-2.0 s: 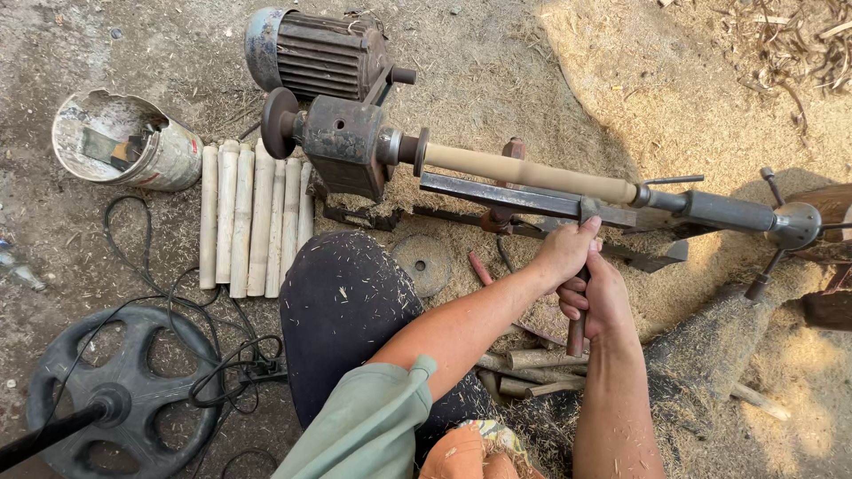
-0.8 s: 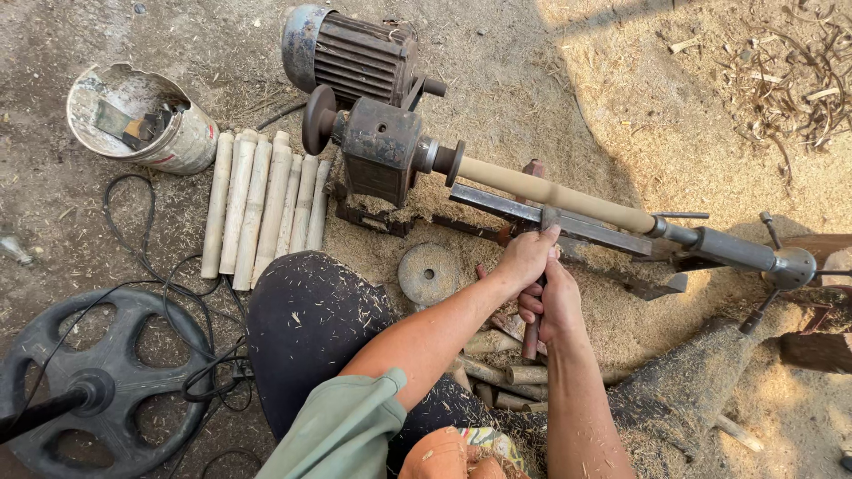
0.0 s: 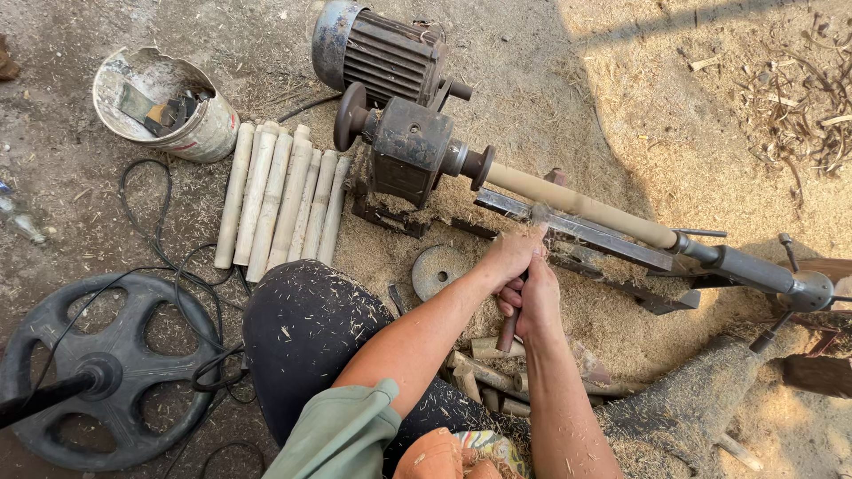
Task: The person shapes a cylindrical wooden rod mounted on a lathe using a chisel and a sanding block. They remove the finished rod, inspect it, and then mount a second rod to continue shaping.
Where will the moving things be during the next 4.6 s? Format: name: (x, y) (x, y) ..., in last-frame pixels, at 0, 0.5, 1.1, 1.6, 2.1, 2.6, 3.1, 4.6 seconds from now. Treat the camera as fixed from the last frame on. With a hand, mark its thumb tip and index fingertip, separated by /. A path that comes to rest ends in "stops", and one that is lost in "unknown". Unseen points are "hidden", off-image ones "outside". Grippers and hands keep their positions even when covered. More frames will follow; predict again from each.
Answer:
metal chisel with reddish handle: (522, 278) (502, 269) (488, 257) (479, 248) (493, 244) (521, 248) (545, 254) (618, 278)
left hand: (539, 229)/(535, 252) (532, 220)/(528, 250) (522, 213)/(518, 245) (504, 203)/(502, 231) (500, 199)/(499, 222) (499, 201)/(497, 223) (508, 200)/(505, 226) (545, 214)/(542, 238)
right hand: (539, 246)/(520, 265) (530, 241)/(510, 258) (516, 233)/(496, 251) (499, 227)/(482, 241) (488, 227)/(476, 239) (486, 231)/(478, 234) (496, 234)/(486, 229) (540, 247)/(531, 254)

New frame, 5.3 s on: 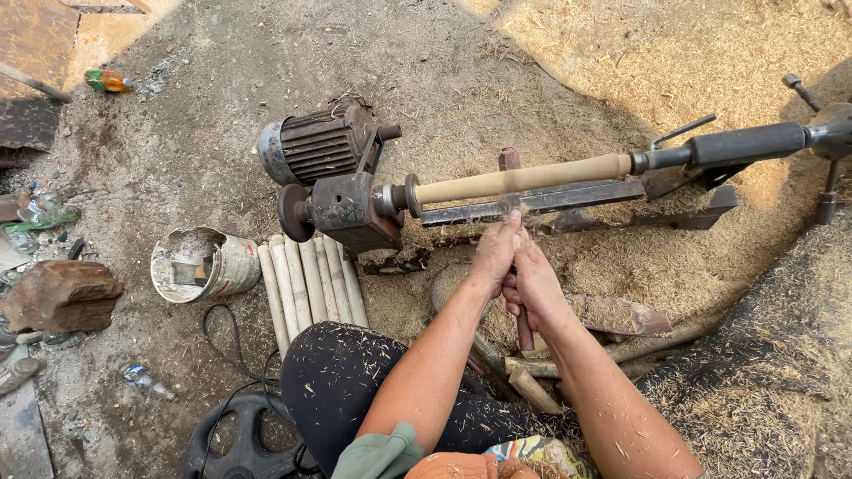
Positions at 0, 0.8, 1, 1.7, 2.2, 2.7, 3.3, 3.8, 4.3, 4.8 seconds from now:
metal chisel with reddish handle: (518, 277) (585, 281) (640, 311) (554, 314) stops
reddish sandpaper strip: (612, 315) (612, 315) (612, 315) (612, 315) (612, 315) (602, 339) (514, 267) (456, 227) (444, 225) (440, 219)
metal tool rest bar: (532, 204) (532, 204) (532, 204) (532, 204) (542, 291) (532, 277) stops
bent metal locking lever: (530, 268) (530, 268) (530, 268) (518, 257) (547, 336) (549, 315) stops
left hand: (511, 212)/(523, 230) (569, 228)/(574, 249) (588, 298)/(548, 310) (506, 319)/(482, 315) (503, 316)/(481, 316) (514, 324)/(488, 325) (439, 156)/(430, 167) (461, 156)/(444, 143) (450, 172)/(446, 165) (442, 165)/(437, 154)
right hand: (517, 247)/(507, 254) (576, 254)/(573, 274) (619, 289)/(620, 304) (517, 264)/(531, 254) (551, 336)/(570, 338) (612, 351)/(641, 357) (556, 278)/(544, 281) (462, 247)/(458, 242) (447, 243)/(442, 245) (444, 240)/(441, 241)

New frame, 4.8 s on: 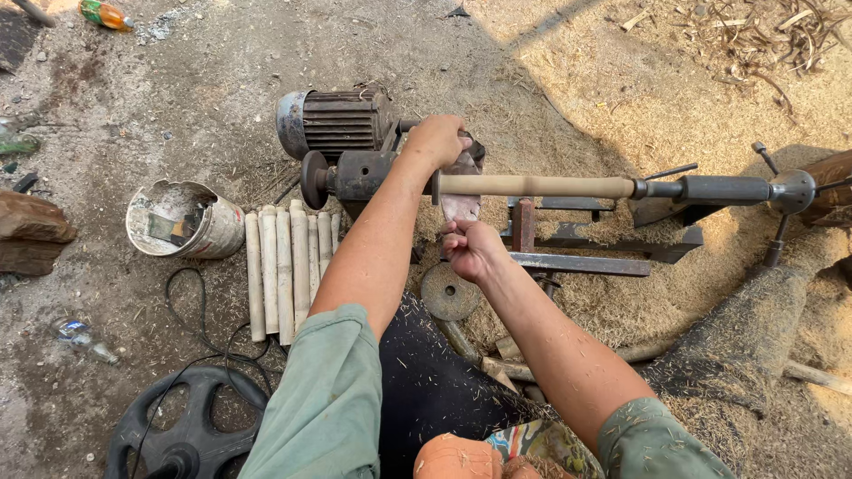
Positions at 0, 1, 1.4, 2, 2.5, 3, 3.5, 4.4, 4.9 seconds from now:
reddish sandpaper strip: (461, 197) (513, 198) (599, 197) (559, 197) (492, 197) (469, 174) (498, 166) (580, 191) (533, 201)
left hand: (468, 148)/(463, 137) (514, 161)/(514, 146) (602, 164)/(603, 147) (558, 161)/(552, 149) (490, 161)/(486, 148) (473, 138)/(468, 124) (495, 129)/(489, 118) (558, 149)/(552, 144) (529, 162)/(511, 164)
right hand: (457, 221)/(454, 221) (513, 217)/(513, 218) (597, 218)/(597, 217) (556, 221)/(555, 221) (485, 223)/(485, 221) (464, 205)/(459, 205) (497, 206)/(497, 203) (592, 225)/(589, 227) (555, 236)/(541, 208)

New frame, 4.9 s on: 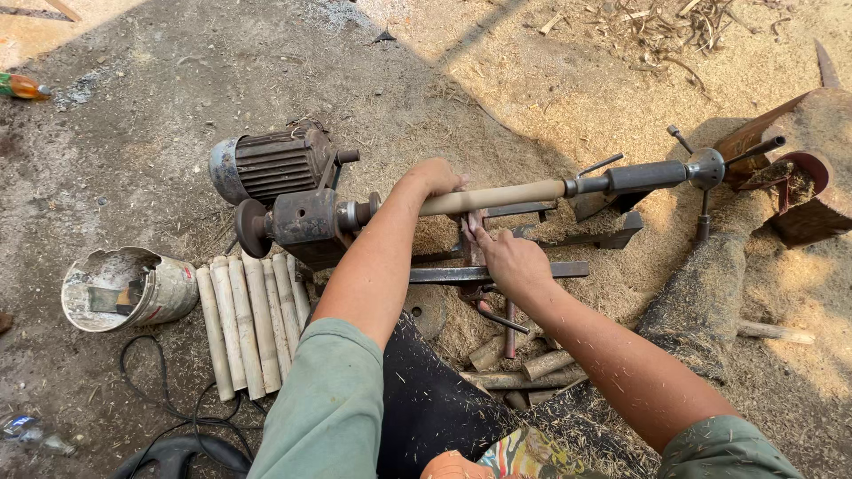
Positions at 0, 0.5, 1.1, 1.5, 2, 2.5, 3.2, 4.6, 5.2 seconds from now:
reddish sandpaper strip: (473, 218) (467, 216) (466, 182) (412, 187) (449, 181) (524, 177) (537, 178) (409, 209) (422, 202)
left hand: (468, 177)/(453, 180) (463, 177)/(457, 183) (474, 155)/(470, 149) (420, 166)/(418, 156) (457, 166)/(459, 149) (533, 166)/(538, 148) (548, 159)/(551, 142) (401, 181)/(405, 172) (416, 184)/(418, 167)
right hand: (499, 250)/(482, 223) (490, 242)/(475, 212) (475, 243)/(458, 218) (425, 251)/(409, 226) (463, 238)/(448, 216) (543, 230)/(522, 208) (556, 227)/(536, 207) (410, 262)/(402, 246) (437, 260)/(424, 240)

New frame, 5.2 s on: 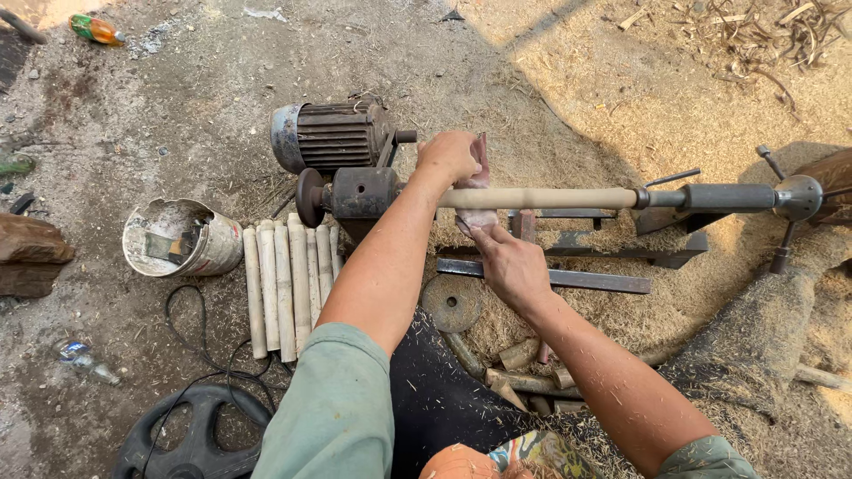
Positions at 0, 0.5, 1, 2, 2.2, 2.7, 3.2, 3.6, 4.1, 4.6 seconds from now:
pale turned wooden rod: (534, 198) (534, 198) (534, 198) (521, 189) (526, 185) (528, 179) stops
reddish sandpaper strip: (475, 189) (538, 191) (596, 189) (615, 337) stops
three-spoked metal tailstock handwheel: (797, 198) (797, 198) (797, 198) (772, 173) (760, 174) (733, 187) (741, 191) (721, 199) (709, 203) (730, 201)
left hand: (472, 171)/(475, 153) (544, 169)/(540, 154) (598, 174)/(585, 158) (533, 208)/(521, 193) (540, 201)/(529, 185) (546, 199)/(534, 180) stops
right hand: (486, 249)/(475, 228) (556, 249)/(543, 226) (625, 250)/(610, 226) (753, 255)/(762, 248) (755, 223)/(755, 227) (738, 169)/(723, 161) (758, 209)/(733, 223) (760, 197)/(735, 197) (740, 201)/(716, 196) (775, 187)/(745, 177)

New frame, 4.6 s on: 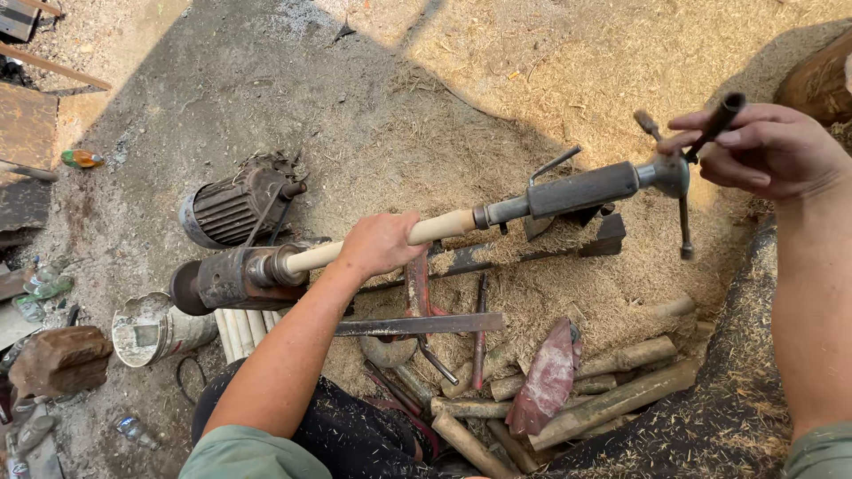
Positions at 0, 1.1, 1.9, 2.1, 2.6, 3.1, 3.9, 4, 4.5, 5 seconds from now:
pale turned wooden rod: (382, 243) (390, 243) (390, 239) (387, 238) (385, 236) (387, 242) (422, 266) (417, 250) (404, 225) (172, 283)
three-spoked metal tailstock handwheel: (670, 173) (689, 164) (686, 147) (681, 150) (688, 136) (696, 152) (744, 152) (745, 144) (683, 175) (635, 274)
left hand: (427, 248)/(414, 235) (464, 243)/(448, 222) (458, 242)/(442, 219) (457, 244)/(442, 222) (459, 242)/(444, 219) (461, 244)/(444, 226) (475, 257)/(468, 201) (476, 260)/(472, 199) (433, 227)/(425, 222) (58, 287)/(101, 268)
right hand: (719, 142)/(675, 139) (714, 178)/(687, 201) (715, 123)/(681, 127) (720, 176)/(696, 196) (716, 156)/(681, 176) (702, 130)/(671, 140) (722, 121)/(683, 128) (736, 133)/(694, 145) (751, 146)/(715, 159) unknown

